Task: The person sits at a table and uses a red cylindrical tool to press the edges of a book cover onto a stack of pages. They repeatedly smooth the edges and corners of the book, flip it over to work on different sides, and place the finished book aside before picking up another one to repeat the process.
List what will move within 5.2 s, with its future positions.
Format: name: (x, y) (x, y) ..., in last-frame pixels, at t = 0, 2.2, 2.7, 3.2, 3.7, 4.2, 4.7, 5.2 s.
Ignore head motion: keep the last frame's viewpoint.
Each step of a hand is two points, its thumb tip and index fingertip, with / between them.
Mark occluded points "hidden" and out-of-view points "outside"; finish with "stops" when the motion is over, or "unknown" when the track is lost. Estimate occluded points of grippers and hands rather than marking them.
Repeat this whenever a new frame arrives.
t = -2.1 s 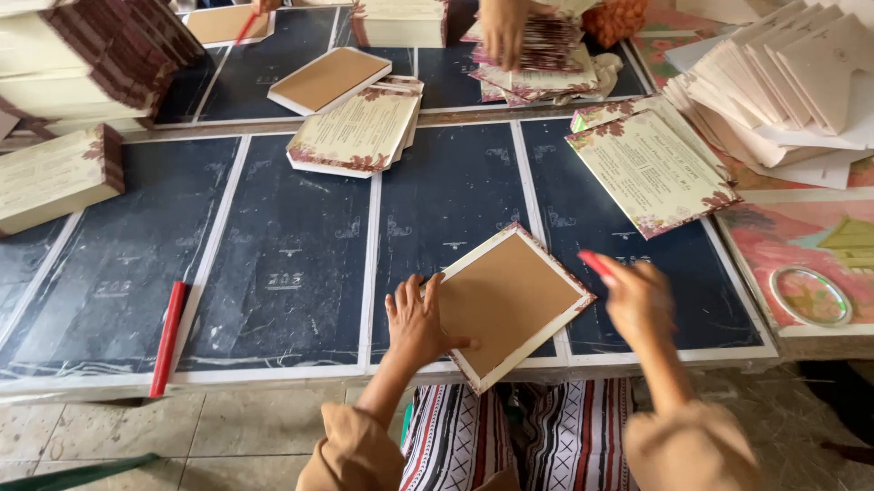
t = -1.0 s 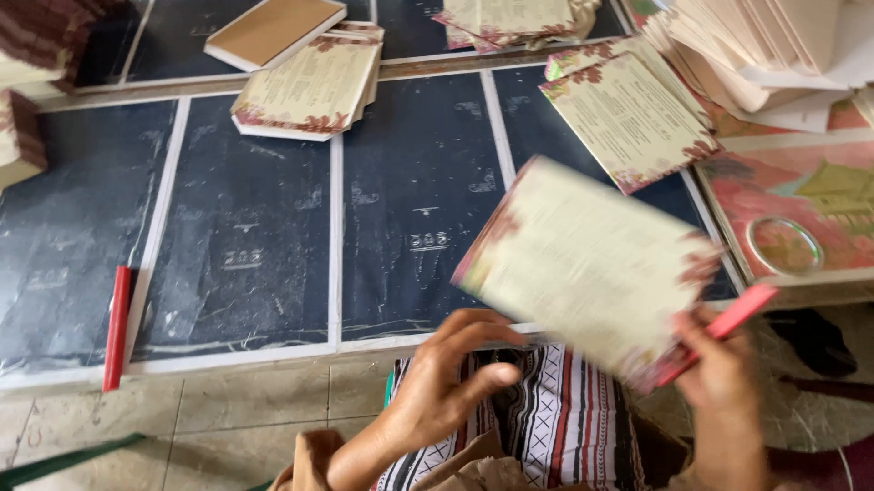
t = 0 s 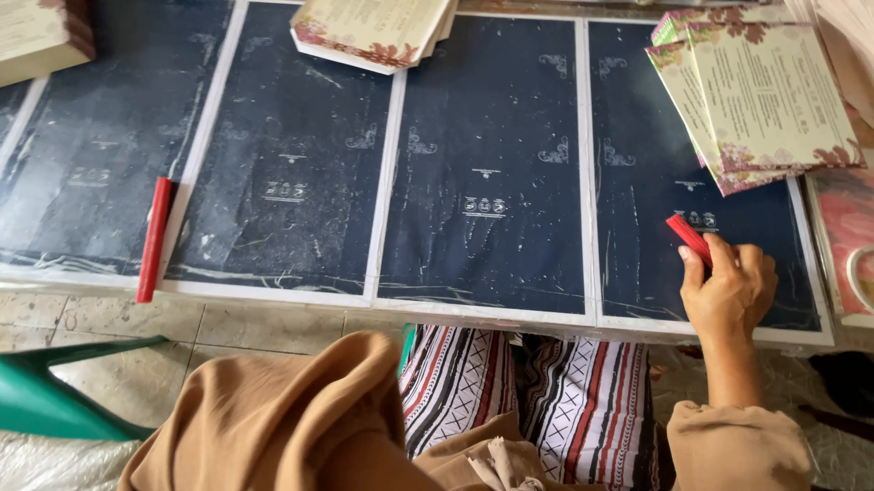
red cylindrical tool: (710, 256) hidden hidden (722, 255) (695, 262) (701, 261) (662, 297) (640, 280)
floral cover with brown board backing: hidden hidden (549, 221) (549, 221) (546, 257) (551, 261) (553, 193) (561, 194)
floral cover with brown board backing: hidden (527, 164) (344, 184) (323, 206) stops
left hand: (775, 472)/(794, 430) (607, 191)/(592, 165) (214, 212)/(210, 197) (408, 208)/(394, 185) (551, 263)/(551, 199) (562, 329)/(584, 301) (613, 264)/(602, 212) (584, 282)/(590, 221)

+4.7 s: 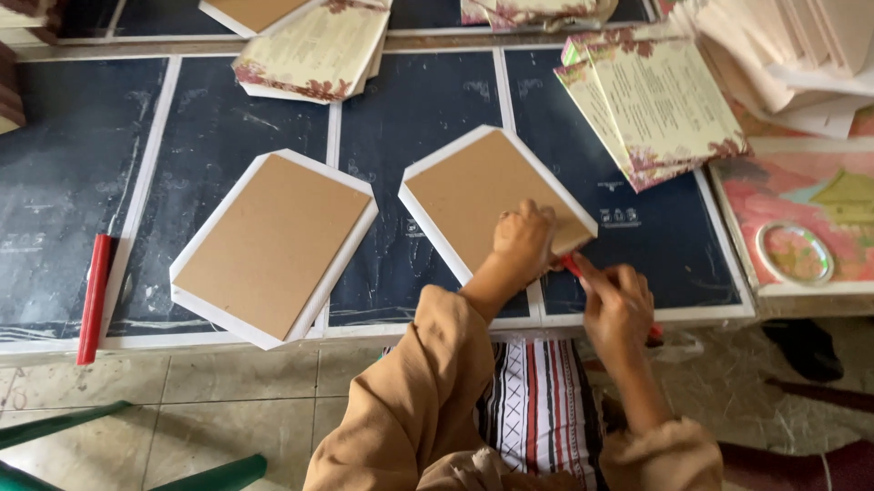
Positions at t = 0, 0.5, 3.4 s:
red cylindrical tool: (606, 293) (584, 280) (653, 241)
floral cover with brown board backing: (494, 207) (497, 208) (492, 270)
left hand: (560, 267)/(543, 220) (531, 288)/(529, 230) (484, 334)/(448, 310)
right hand: (585, 279)/(579, 262) (566, 270)/(552, 254) (754, 445)/(752, 415)

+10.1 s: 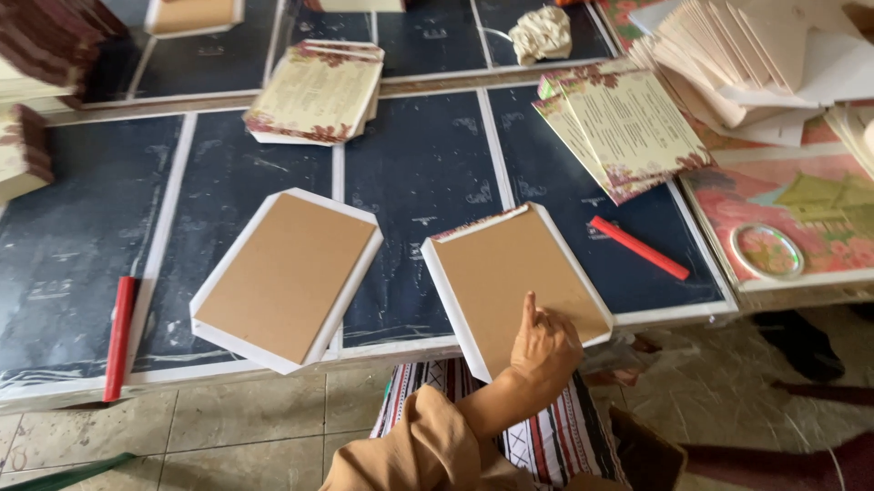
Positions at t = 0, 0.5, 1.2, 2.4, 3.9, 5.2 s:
red cylindrical tool: (639, 248) (639, 248) (570, 298) (546, 321) (669, 276) (687, 275)
floral cover with brown board backing: (516, 289) (507, 283) (474, 242) (476, 240) (477, 219) (576, 257)
left hand: (557, 343)/(557, 314) (551, 335)/(539, 310) (538, 293)/(508, 257) (494, 349)/(497, 267) (454, 267)/(433, 266) (595, 225)/(593, 233)

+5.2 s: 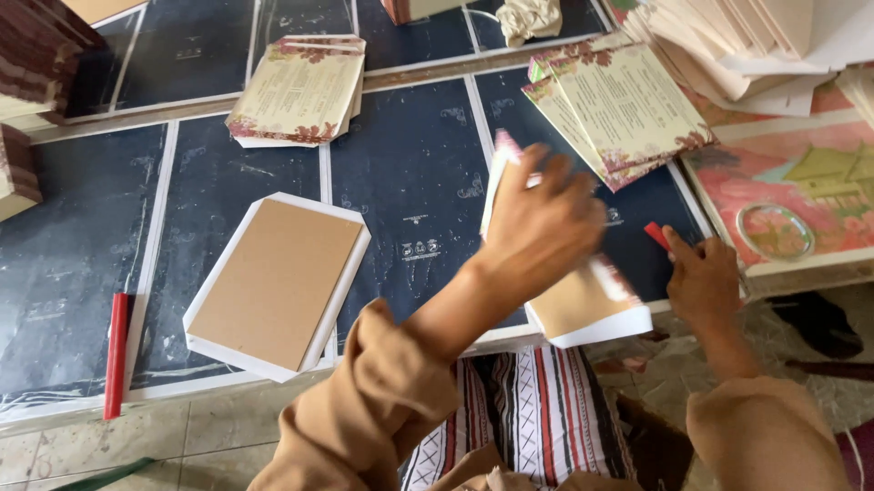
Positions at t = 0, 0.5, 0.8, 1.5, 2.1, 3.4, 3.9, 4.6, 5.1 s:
red cylindrical tool: (686, 259) (682, 262) (553, 221) (560, 224) (681, 247) (635, 282) (579, 307) (655, 262) (649, 263)
floral cover with brown board backing: (560, 252) (525, 297) (524, 298) (516, 291) (488, 235) (493, 256) (497, 256) (500, 256) (493, 251)
left hand: (578, 217)/(577, 226) (507, 294)/(465, 222) (501, 285)/(462, 241) (482, 303)/(454, 263) (482, 250)/(458, 193) (555, 296)/(529, 244) (549, 301)/(526, 247) (551, 304)/(540, 232) (606, 279)/(584, 258)
right hand: (681, 256)/(664, 234) (668, 250)/(660, 227) (546, 214)/(532, 190) (547, 229)/(536, 207) (668, 236)/(667, 217) (616, 276)/(610, 251) (568, 294)/(547, 275) (640, 256)/(637, 236) (636, 259)/(627, 240)

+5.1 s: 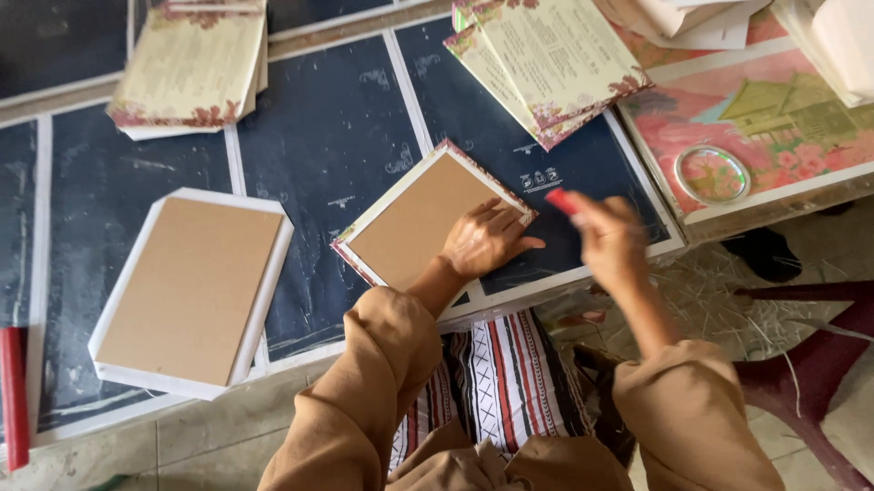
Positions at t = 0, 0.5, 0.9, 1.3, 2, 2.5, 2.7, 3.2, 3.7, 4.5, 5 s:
red cylindrical tool: (591, 222) (558, 224) (578, 221) (423, 302) (638, 252) (591, 226) (592, 228) (632, 266) (622, 271) (543, 247) (513, 323)
floral cover with brown board backing: (434, 225) (443, 241) (447, 243) (447, 257) (518, 209) (550, 55) stops
floral cover with brown board backing: (191, 292) (191, 292) (191, 292) (191, 292) (191, 292) (263, 320) (351, 311) (423, 267) (429, 272) (421, 236) (426, 232)
left hand: (547, 245)/(524, 225) (403, 249)/(361, 205) (424, 305)/(434, 285) (388, 343)/(407, 319) (296, 361)/(232, 326) (298, 403)/(285, 367) (407, 375)/(409, 347) (473, 298)/(485, 300) (478, 312)/(494, 309) (494, 290)/(464, 243) (474, 326)/(463, 246)
right hand: (578, 220)/(568, 200) (540, 219)/(531, 196) (565, 212)/(560, 192) (404, 299)/(385, 286) (606, 230)/(605, 230) (556, 211)/(576, 196) (568, 218)/(571, 200) (616, 252)/(608, 232) (614, 258)/(613, 233) (521, 245)/(505, 229) (501, 310)/(473, 293)

